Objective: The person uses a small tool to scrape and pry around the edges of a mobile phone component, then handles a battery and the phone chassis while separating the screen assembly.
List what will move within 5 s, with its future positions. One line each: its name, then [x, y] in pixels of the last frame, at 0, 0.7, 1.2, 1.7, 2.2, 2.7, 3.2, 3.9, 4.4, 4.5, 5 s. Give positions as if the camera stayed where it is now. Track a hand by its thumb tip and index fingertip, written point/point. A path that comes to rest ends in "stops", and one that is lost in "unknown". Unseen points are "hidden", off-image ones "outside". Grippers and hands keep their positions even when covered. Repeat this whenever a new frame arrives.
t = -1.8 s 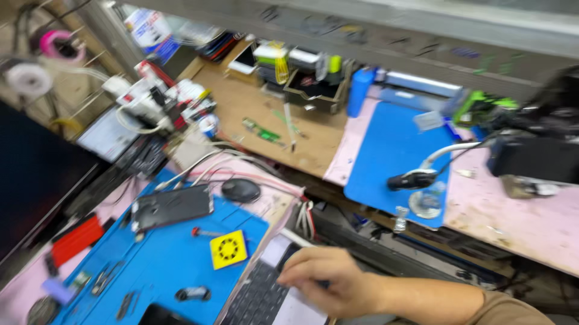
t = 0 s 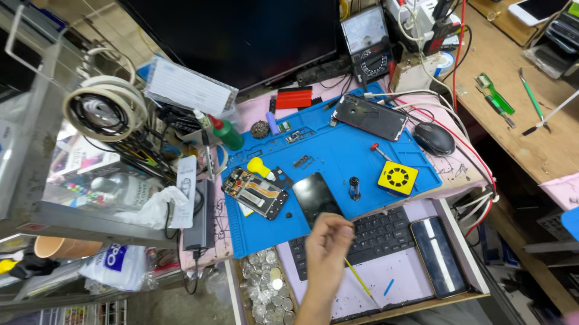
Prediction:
flat metal file with pink handle: hidden [374, 270] [402, 239] [402, 243] [404, 248] [399, 268] [383, 276] [380, 271] [374, 277] [375, 275] [397, 264]
tiny dark phone component: hidden hidden [370, 247] [384, 278] [378, 275] [366, 267] [376, 276] [374, 272] [377, 284] [379, 284] [369, 270]
left hand: [350, 229]/[349, 228] [361, 233]/[363, 230] [367, 252]/[362, 247] [387, 279]/[378, 260] [386, 283]/[377, 267] [369, 271]/[363, 259] [379, 277]/[372, 265] [379, 276]/[371, 266] [375, 281]/[370, 272] [375, 282]/[370, 272] [370, 280]/[365, 268]
right hand: [538, 293]/[540, 283] [383, 257]/[363, 262] [390, 255]/[382, 247] [388, 270]/[383, 274] [384, 276]/[379, 281] [397, 280]/[374, 272] [390, 282]/[384, 271] [389, 281]/[390, 267] [388, 284]/[388, 273] [386, 282]/[387, 271] [404, 276]/[402, 263]

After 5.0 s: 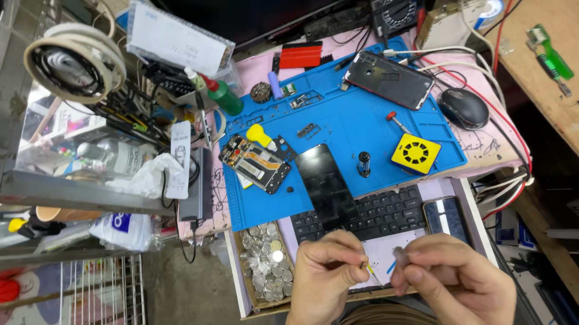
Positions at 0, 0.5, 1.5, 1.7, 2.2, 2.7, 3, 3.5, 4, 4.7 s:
flat metal file with pink handle: [401, 258] [366, 263] [370, 264] [362, 261] [369, 261] [371, 262] [374, 259] [367, 253] [376, 251] [361, 248]
left hand: [368, 276]/[362, 262] [368, 276]/[361, 260] [366, 272]/[359, 258] [368, 273]/[361, 260] [371, 273]/[365, 261] [368, 269]/[362, 257] [371, 267]/[366, 256] [370, 264]/[366, 256] [370, 265]/[363, 251] [366, 263]/[360, 252]
right hand: [408, 272]/[406, 258] [388, 271]/[378, 263] [386, 273]/[384, 262] [386, 272]/[383, 262] [388, 272]/[386, 261] [387, 269]/[386, 258] [390, 267]/[388, 256] [388, 266]/[386, 255] [392, 259]/[394, 249] [386, 259]/[384, 249]

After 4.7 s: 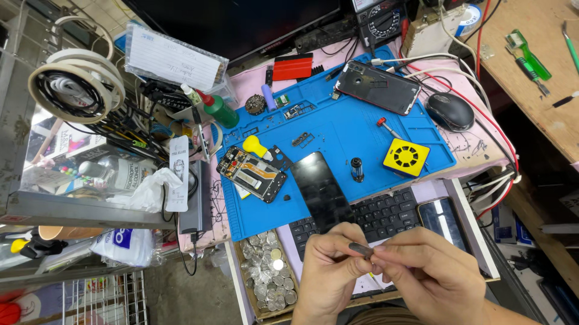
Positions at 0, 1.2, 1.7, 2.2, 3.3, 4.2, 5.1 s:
flat metal file with pink handle: [362, 250] [366, 255] [362, 250] [363, 255] [397, 274] [408, 272] [424, 295]
tiny dark phone component: hidden hidden [368, 262] hidden [375, 268] [381, 276] [377, 282]
left hand: [366, 265]/[360, 254] [363, 261]/[357, 250] [364, 264]/[359, 254] [363, 265]/[356, 255] [374, 272]/[373, 261] [385, 281]/[373, 269] [372, 278]/[370, 274]
right hand: [386, 261]/[383, 251] [380, 264]/[380, 251] [382, 259]/[382, 247] [378, 263]/[379, 251] [388, 278]/[386, 260] [398, 279]/[392, 268] [386, 282]/[391, 269]

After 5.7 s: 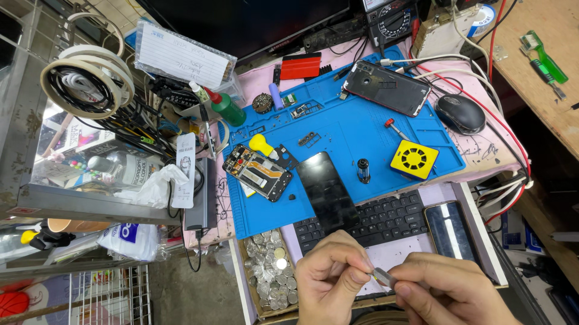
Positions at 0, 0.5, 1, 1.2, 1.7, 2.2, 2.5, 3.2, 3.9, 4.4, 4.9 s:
flat metal file with pink handle: [385, 278] [400, 256] [400, 260] [399, 257] [378, 264] [374, 254] [375, 253] [388, 248] [412, 258] [429, 261] [428, 261]
tiny dark phone component: [373, 273] [383, 270] [379, 268] [375, 264] hidden hidden hidden [373, 262] [386, 271] [391, 279] [390, 282]
left hand: [370, 269]/[367, 266] [386, 272]/[378, 265] [373, 267]/[371, 265] [369, 264]/[367, 264] [366, 260]/[363, 260] [370, 262]/[369, 260] [370, 264]/[369, 261] [368, 261]/[366, 263] [383, 273]/[373, 269] [382, 277]/[372, 270] [387, 280]/[379, 276]
right hand: [398, 289]/[390, 284] [393, 274]/[391, 265] [389, 275]/[394, 271] [392, 272]/[385, 259] [392, 282]/[385, 245] [390, 274]/[382, 245] [390, 273]/[380, 245] [404, 272]/[398, 247] [399, 279]/[396, 266] [402, 283]/[403, 277] [402, 286]/[399, 279]

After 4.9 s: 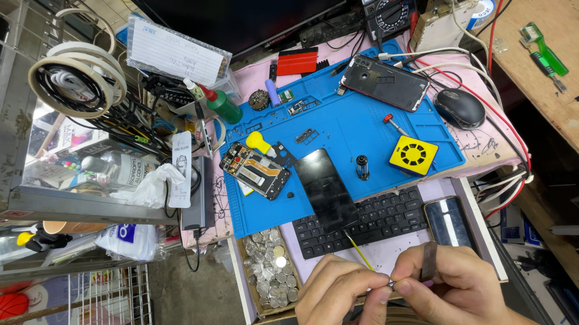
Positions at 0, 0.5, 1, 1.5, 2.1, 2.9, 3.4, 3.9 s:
flat metal file with pink handle: [429, 262] [394, 269] [385, 269] [405, 267] [385, 273] [379, 259] [383, 277] [404, 277]
tiny dark phone component: [391, 283] [382, 274] [378, 276] [375, 278] hidden hidden hidden [371, 270]
left hand: [388, 281]/[379, 277] [377, 272]/[370, 269] [379, 275]/[373, 272] [374, 274]/[370, 274] [373, 270]/[370, 268] [372, 272]/[370, 270] [374, 272]/[371, 269] [366, 269]/[364, 267]
right hand: [403, 287]/[399, 280] [403, 288]/[384, 247] [394, 291]/[375, 247] [411, 287]/[391, 241] [395, 290]/[375, 247] [397, 282]/[373, 239] [391, 291]/[373, 247] [412, 293]/[387, 252]

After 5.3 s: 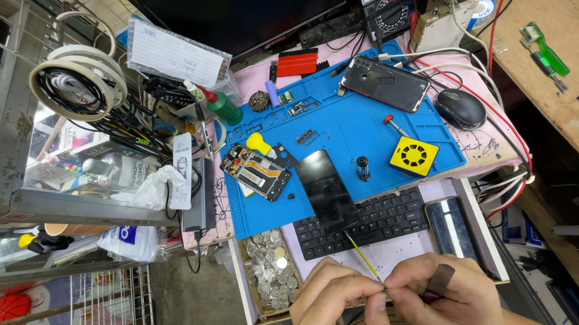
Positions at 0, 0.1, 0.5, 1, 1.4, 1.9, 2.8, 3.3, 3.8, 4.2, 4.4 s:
flat metal file with pink handle: [439, 282] [437, 272] [387, 268] [374, 261] [368, 261] [380, 252] [368, 255] [389, 252] [404, 274] [422, 266] [424, 269]
tiny dark phone component: [385, 290] [384, 289] [372, 270] [371, 269] [370, 268] [369, 267] [373, 269] [375, 270] [381, 280] [387, 285] [385, 287]
left hand: [382, 285]/[373, 283] [379, 283]/[371, 283] [368, 269]/[363, 266] [373, 270]/[369, 268] [365, 266]/[362, 267] [365, 267]/[361, 267] [367, 266]/[362, 268] [369, 267]/[365, 268] [377, 274]/[371, 274] [374, 278]/[371, 274] [381, 281]/[372, 278]
right hand: [397, 291]/[396, 276] [396, 290]/[390, 258] [407, 290]/[394, 269] [397, 286]/[399, 267] [390, 285]/[392, 271] [402, 275]/[399, 259] [393, 282]/[393, 266] [404, 279]/[398, 240] [393, 286]/[389, 272] [397, 285]/[395, 277] [397, 286]/[397, 280]

